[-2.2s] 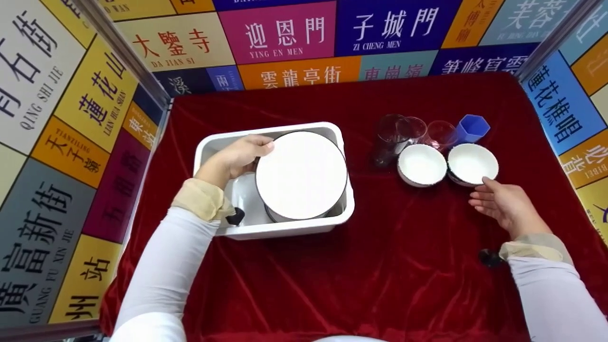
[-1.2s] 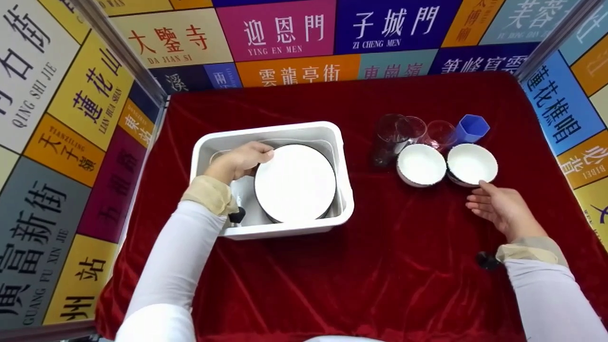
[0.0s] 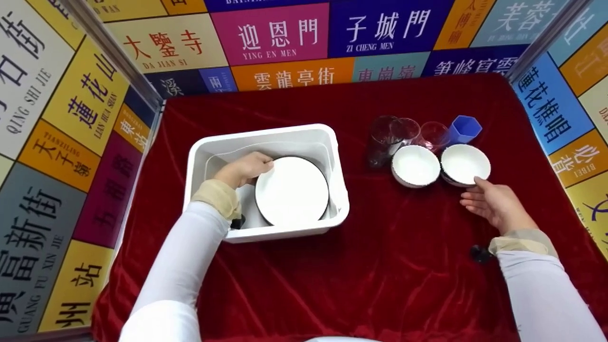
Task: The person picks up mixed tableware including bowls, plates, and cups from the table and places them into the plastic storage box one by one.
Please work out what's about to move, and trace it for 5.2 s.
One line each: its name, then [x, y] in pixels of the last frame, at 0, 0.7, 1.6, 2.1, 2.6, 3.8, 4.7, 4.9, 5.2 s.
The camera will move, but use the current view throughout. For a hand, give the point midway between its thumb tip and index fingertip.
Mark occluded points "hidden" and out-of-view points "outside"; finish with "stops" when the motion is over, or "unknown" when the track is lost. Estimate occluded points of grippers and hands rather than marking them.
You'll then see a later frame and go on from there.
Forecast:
large white plate with black rim: [292, 192] [295, 195] [295, 196] [295, 196] [291, 197] [298, 214] stops
white bowl with dark patterned outside: [465, 165] [465, 165] [465, 165] [465, 165] [465, 165] [466, 171] [474, 179] [469, 181] [467, 181]
left hand: [282, 163] [284, 166] [286, 170] [283, 171] [282, 178] [283, 169] [289, 165] [291, 162] [299, 153]
right hand: [472, 179] [469, 180] [466, 179] [466, 178] [467, 175] [481, 181] [491, 187] [485, 187] [482, 188]

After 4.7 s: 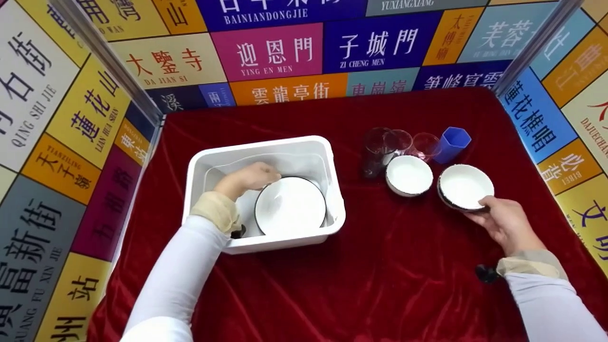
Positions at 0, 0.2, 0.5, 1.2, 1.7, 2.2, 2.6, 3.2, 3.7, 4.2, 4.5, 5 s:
white bowl with dark patterned outside: [465, 187] [461, 189] [458, 189] [433, 188] [419, 189] [409, 188] [403, 187] [397, 189] [393, 186] [390, 184] [387, 181] [374, 175]
left hand: [286, 175] [288, 172] [295, 164] [317, 160] [333, 164] [344, 171] [361, 175] [378, 183] [380, 181] [377, 178] [373, 175] [359, 170]
right hand: [482, 195] [477, 195] [473, 196] [454, 193] [440, 193] [430, 192] [425, 191] [420, 191] [417, 191] [414, 188] [411, 182] [412, 177]

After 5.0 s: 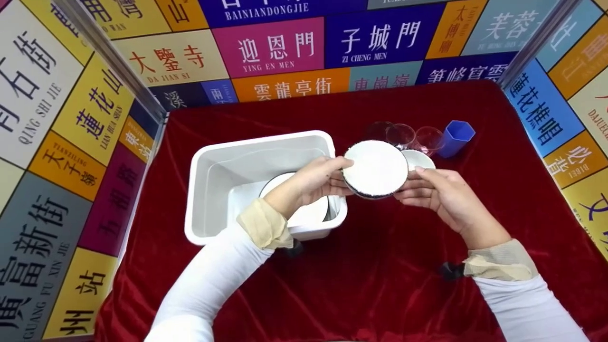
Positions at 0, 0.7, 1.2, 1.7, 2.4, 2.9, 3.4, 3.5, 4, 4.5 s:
white bowl with dark patterned outside: [375, 169] [348, 164] [320, 163] [307, 159] [297, 157] [296, 168] [298, 178] [298, 178] [298, 184] [303, 189]
left hand: [361, 164] [335, 157] [311, 155] [297, 151] [288, 150] [288, 159] [290, 168] [290, 170] [290, 174] [297, 180]
right hand: [414, 170] [419, 171] [424, 171] [428, 174] [434, 175] [437, 178] [436, 181] stops

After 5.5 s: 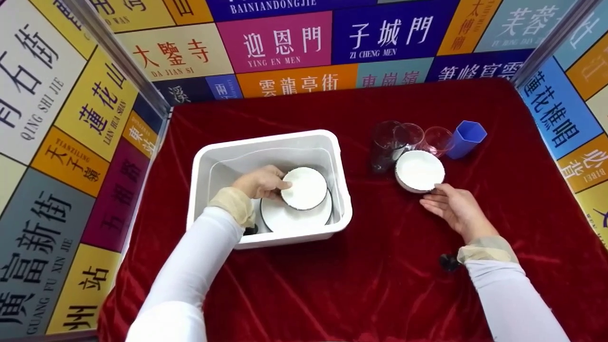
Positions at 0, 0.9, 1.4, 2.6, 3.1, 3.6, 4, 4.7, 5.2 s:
white bowl with dark patterned outside: [304, 188] [304, 205] stops
white bowl with scalloped rim: [420, 171] [420, 171] [420, 171] [427, 180] [422, 175] [411, 174] [405, 174] [391, 170] [386, 170]
left hand: [300, 183] [295, 170] [290, 152] [307, 146] [312, 144] [328, 147] [343, 150] [364, 158] [371, 159]
right hand: [436, 183] [431, 179] [432, 180] [445, 187] [442, 180] [433, 179] [427, 178] [415, 174] [410, 175]

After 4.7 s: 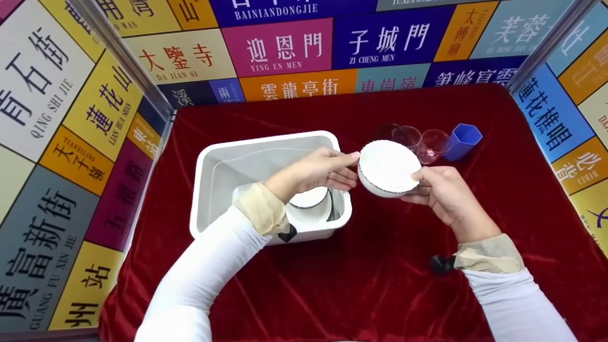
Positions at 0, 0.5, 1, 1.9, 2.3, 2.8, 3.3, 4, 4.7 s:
white bowl with scalloped rim: [389, 168] [385, 168] [381, 167] [378, 167] [371, 167] [363, 169] [351, 170] [322, 162] [309, 165]
left hand: [364, 157] [370, 158] [371, 158] [366, 157] [361, 157] [354, 157] [343, 157] [318, 149] [304, 153]
right hand: [412, 173] [408, 173] [404, 173] [399, 173] [398, 170] [400, 170] [404, 172] [410, 177] [413, 181]

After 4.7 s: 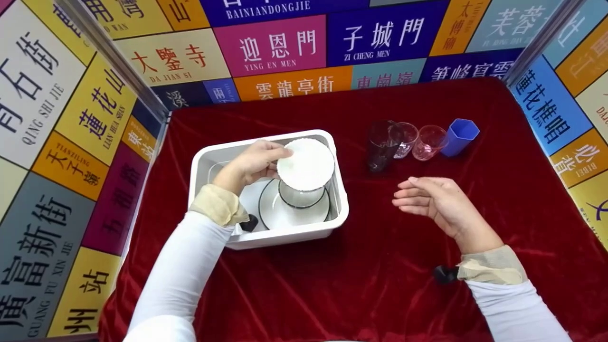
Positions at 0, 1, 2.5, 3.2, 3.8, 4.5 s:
white bowl with scalloped rim: [305, 164] [301, 176] [302, 182] stops
left hand: [300, 152] [297, 162] stops
right hand: [410, 179] [414, 180] [418, 187] stops

